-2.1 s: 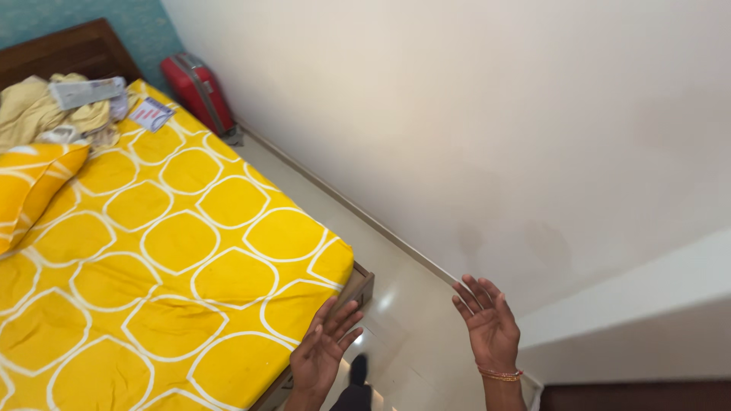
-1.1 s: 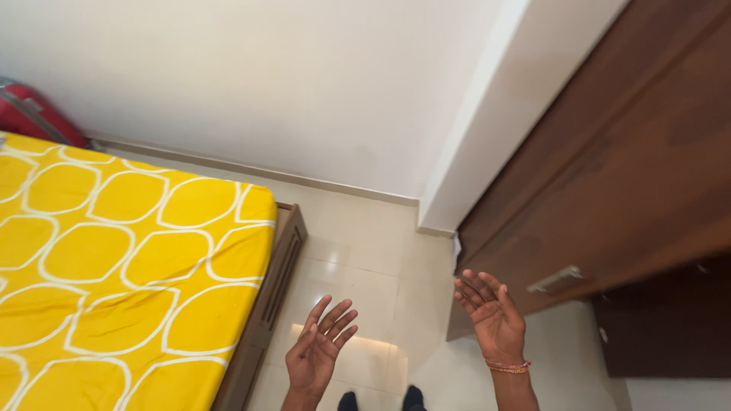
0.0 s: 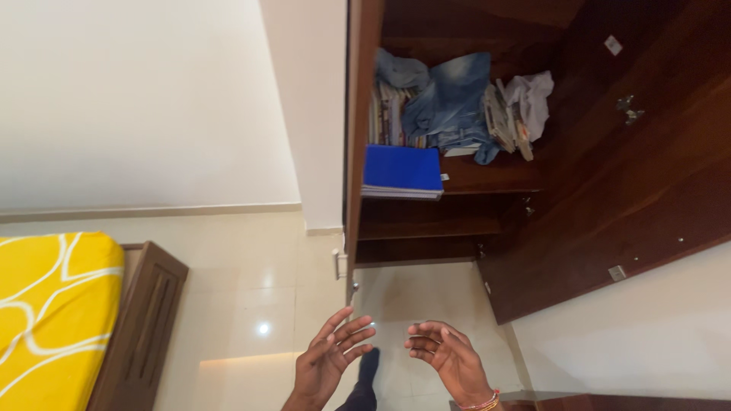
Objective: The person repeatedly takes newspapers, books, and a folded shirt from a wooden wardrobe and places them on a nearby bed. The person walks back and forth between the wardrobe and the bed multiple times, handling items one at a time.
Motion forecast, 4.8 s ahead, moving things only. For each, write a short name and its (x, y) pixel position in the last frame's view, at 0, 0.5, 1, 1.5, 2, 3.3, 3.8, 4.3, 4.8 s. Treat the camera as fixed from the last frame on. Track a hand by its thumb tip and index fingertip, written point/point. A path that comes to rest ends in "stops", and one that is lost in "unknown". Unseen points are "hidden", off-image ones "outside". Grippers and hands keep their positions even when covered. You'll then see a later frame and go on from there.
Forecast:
folded newspaper with dense text and a small photo: (497, 116) (497, 116) (497, 116) (497, 116) (497, 116) (495, 96) (444, 176) (400, 302) (339, 393)
left hand: (331, 334)/(350, 309) (390, 237)/(404, 225) (417, 181)/(427, 172) (477, 135)/(474, 127) (488, 139)/(480, 120) (488, 115)/(483, 97) (466, 220)/(438, 201) (448, 334)/(402, 337) outside
right hand: (447, 330)/(422, 328) (487, 239)/(467, 233) (514, 182)/(498, 176) (524, 143)/(514, 142) (503, 147)/(499, 143) (516, 139)/(508, 132) (473, 188)/(457, 181) (434, 284)/(412, 281) (386, 369)/(345, 362)

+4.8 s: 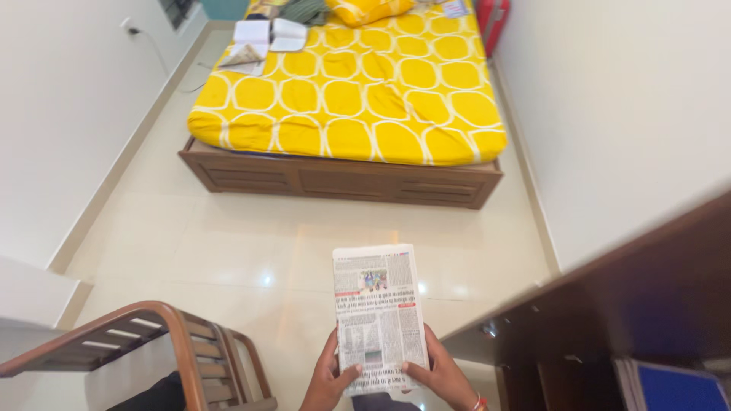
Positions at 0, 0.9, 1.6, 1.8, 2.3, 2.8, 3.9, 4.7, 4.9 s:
folded newspaper with dense text and a small photo: (379, 317) (255, 174) (296, 144) (324, 134) (407, 99) (470, 71) (515, 25) outside outside
left hand: (358, 365)/(343, 323) (244, 207)/(230, 187) (278, 169)/(281, 159) (306, 152)/(309, 148) (380, 141)/(382, 121) (436, 112)/(438, 93) (498, 67)/(483, 57) (480, 27)/(466, 18) (473, 1)/outside
right hand: (400, 364)/(404, 322) (283, 204)/(291, 190) (316, 183)/(323, 164) (340, 174)/(347, 157) (416, 139)/(430, 126) (475, 107)/(488, 103) (530, 60)/(526, 60) (505, 11)/(501, 10) outside

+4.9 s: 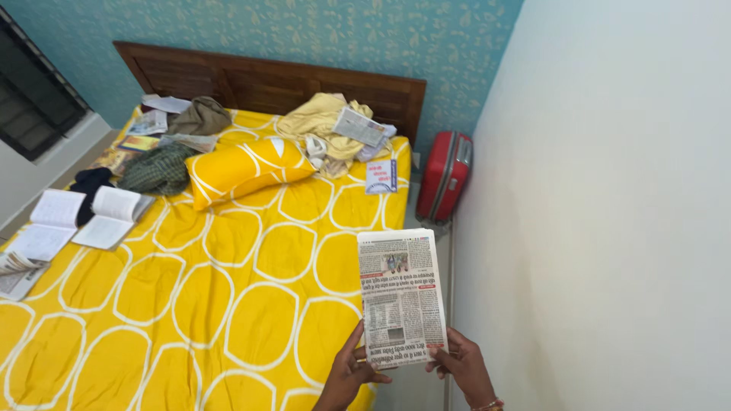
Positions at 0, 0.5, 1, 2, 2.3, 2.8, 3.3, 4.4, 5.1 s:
folded newspaper with dense text and a small photo: (401, 298) (388, 203) (389, 149) (382, 167) (380, 170) (362, 149) stops
left hand: (374, 367)/(364, 322) (374, 253)/(362, 228) (387, 181)/(374, 172) (380, 191)/(374, 190) (381, 195)/(372, 195) (382, 164)/(381, 163) (385, 151)/(387, 145) (358, 216)/(366, 205) (354, 328)/(371, 307)
right hand: (433, 348)/(431, 329) (422, 234)/(416, 217) (422, 171)/(414, 163) (403, 183)/(399, 182) (405, 185)/(405, 185) (433, 138)/(426, 142) (461, 94)/(446, 101) (477, 162)/(458, 163) (530, 282)/(504, 271)

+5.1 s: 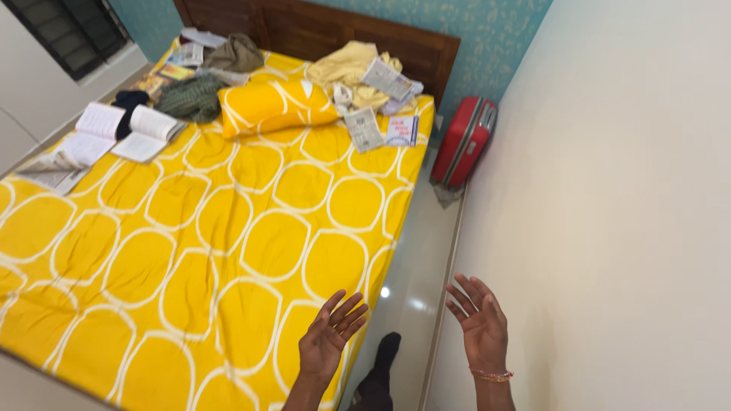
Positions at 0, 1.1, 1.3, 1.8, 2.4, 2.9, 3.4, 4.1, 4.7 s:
left hand: (324, 312)/(344, 294) outside outside outside outside outside outside unknown
right hand: (492, 296)/(472, 279) outside outside outside outside outside unknown

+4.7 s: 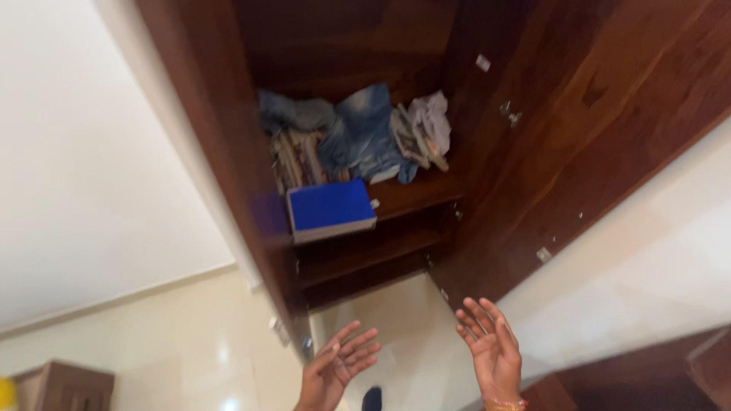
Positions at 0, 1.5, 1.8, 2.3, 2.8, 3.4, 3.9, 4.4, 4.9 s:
folded newspaper with a large group photo: (407, 136) (407, 136) (407, 136) (399, 127) (404, 125) (410, 124) (378, 157) (366, 218) (349, 364)
left hand: (334, 340)/(356, 323) (406, 161)/(397, 147) (402, 160)/(397, 144) (399, 151)/(398, 140) (409, 137)/(410, 126) (398, 152)/(402, 140) (384, 189)/(369, 174) (384, 242)/(364, 228) (381, 390)/(365, 382)
right hand: (502, 319)/(482, 301) (425, 162)/(419, 161) (423, 163)/(418, 162) (421, 164)/(416, 160) (417, 168)/(413, 156) (428, 142)/(419, 131) (404, 164)/(386, 153) (392, 213)/(374, 212) (374, 332)/(362, 342)

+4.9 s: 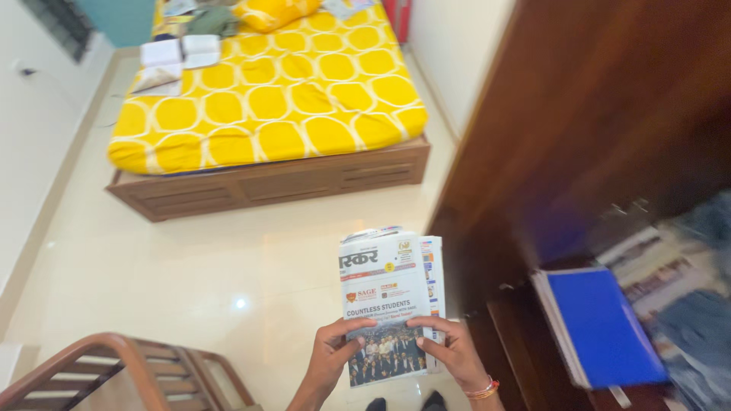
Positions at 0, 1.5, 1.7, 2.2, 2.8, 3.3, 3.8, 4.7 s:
folded newspaper with a large group photo: (389, 307) (138, 127) (115, 121) (57, 88) (4, 17) outside outside outside
left hand: (364, 342)/(373, 325) (141, 168)/(141, 152) (118, 161)/(118, 147) (57, 121)/(57, 110) (8, 58)/(11, 47) outside outside outside
right hand: (418, 343)/(409, 327) (180, 146)/(179, 129) (158, 135)/(157, 125) (108, 107)/(104, 101) (46, 34)/(45, 32) (34, 5)/(31, 2) outside outside

